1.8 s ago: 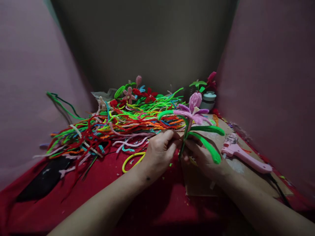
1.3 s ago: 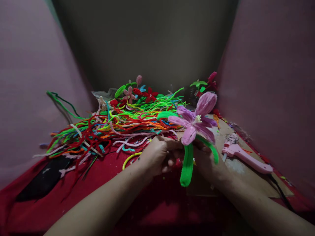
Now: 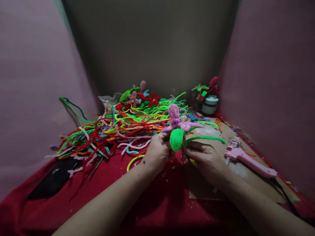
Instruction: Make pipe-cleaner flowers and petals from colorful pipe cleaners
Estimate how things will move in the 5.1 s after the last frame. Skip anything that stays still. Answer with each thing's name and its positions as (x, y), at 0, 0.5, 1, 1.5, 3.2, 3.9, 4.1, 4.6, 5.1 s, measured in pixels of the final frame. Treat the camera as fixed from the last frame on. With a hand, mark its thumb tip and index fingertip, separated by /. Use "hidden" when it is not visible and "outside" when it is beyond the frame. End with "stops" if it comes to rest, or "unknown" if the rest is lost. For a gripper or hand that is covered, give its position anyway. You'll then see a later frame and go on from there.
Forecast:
pink and purple pipe-cleaner flower sprig: (180, 131) (183, 129) (181, 131) (180, 130) (183, 126) (186, 114) (186, 117) (177, 124) (177, 127)
left hand: (185, 139)/(180, 143) (186, 142)/(183, 138) (185, 135)/(180, 138) (186, 139)/(182, 146) (181, 139)/(180, 147) (177, 125)/(177, 123) (169, 124)/(170, 125) (181, 126)/(176, 127) (183, 127)/(177, 132)
right hand: (184, 150)/(180, 147) (187, 146)/(185, 152) (185, 149)/(187, 152) (185, 147)/(188, 154) unknown

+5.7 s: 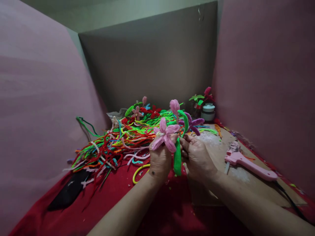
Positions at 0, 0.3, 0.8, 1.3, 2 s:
pink and purple pipe-cleaner flower sprig: (175, 130) (176, 120) (178, 125) (179, 123) (172, 122)
left hand: (177, 137)/(175, 143) (170, 137)/(170, 134) (179, 148)/(178, 147) (175, 143)/(175, 144) (171, 141)/(167, 140)
right hand: (177, 139)/(181, 141) (176, 133)/(178, 131) (177, 137)/(180, 137) (177, 139)/(177, 141) (177, 142)/(174, 145)

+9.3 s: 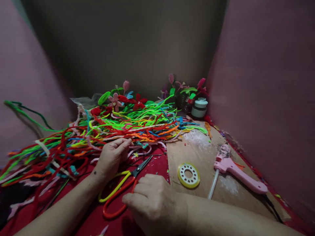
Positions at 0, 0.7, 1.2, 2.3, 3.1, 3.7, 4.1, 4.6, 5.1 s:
blue pipe cleaner: hidden hidden hidden hidden (168, 127) (169, 115) (192, 102) (175, 118) (160, 138)
left hand: (132, 140)/(131, 147) (132, 140)/(131, 146) (124, 135)/(124, 147) (143, 151)/(148, 145) (149, 143)/(148, 142) (149, 143)/(148, 141) (150, 144)/(149, 142) (154, 135)/(154, 128) (132, 125)/(134, 124)
right hand: (133, 207)/(129, 207) (119, 222)/(128, 219) (121, 226)/(136, 224) (156, 137)/(156, 141) (153, 140)/(153, 142) (173, 104)/(174, 106) (205, 86)/(208, 85) (187, 107)/(190, 107) (179, 119)/(175, 126)

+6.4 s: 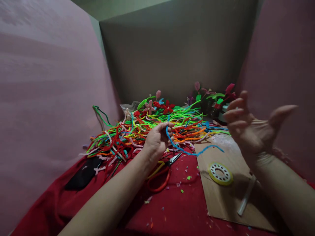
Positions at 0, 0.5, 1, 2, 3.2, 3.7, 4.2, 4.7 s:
blue pipe cleaner: (190, 153) (181, 133) (184, 135) (199, 132) (195, 141) (195, 141) (200, 139) (209, 138)
scissors with red and yellow handles: (164, 168) (164, 168) (164, 168) (168, 153) (171, 152) (171, 152) (168, 153) (172, 161)
left hand: (169, 124)/(172, 126) (183, 131)/(184, 133) (182, 132)/(177, 140) (161, 162)/(168, 151) (162, 160)/(170, 146) (161, 161)/(169, 148) (161, 160)/(167, 149) (177, 157)/(177, 151)
right hand: (277, 103)/(237, 96) (183, 135)/(181, 141) (190, 138)/(184, 138) (198, 132)/(192, 133) (192, 138)/(188, 143) (191, 140)/(188, 143) (194, 138)/(190, 140) (188, 145)/(185, 145)

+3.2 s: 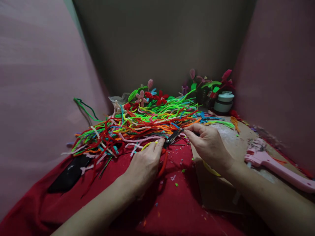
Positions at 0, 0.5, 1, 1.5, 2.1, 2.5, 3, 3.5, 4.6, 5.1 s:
blue pipe cleaner: (190, 132) (190, 133) (195, 131) (204, 129) (202, 130) (212, 139) (207, 141) (224, 141) (235, 151) (236, 150)
scissors with red and yellow handles: (164, 146) (164, 146) (161, 147) (164, 156) (164, 158) (164, 158) (164, 158) (162, 157) (163, 140) (164, 141)
left hand: (155, 154)/(163, 139) (153, 155)/(162, 141) (154, 155)/(161, 142) (170, 151)/(171, 144) (171, 137)/(171, 138) (171, 144)/(173, 144) (168, 144)/(172, 147) (154, 155)/(159, 154) (156, 146)/(163, 134) (156, 146)/(164, 134)
right hand: (186, 130)/(182, 135) (185, 131)/(182, 136) (188, 129)/(184, 132) (181, 138)/(178, 138) (175, 141)/(168, 141) (178, 139)/(173, 143) (179, 144)/(179, 145) (183, 134)/(179, 135) (189, 128)/(186, 130) (189, 130)/(187, 132)

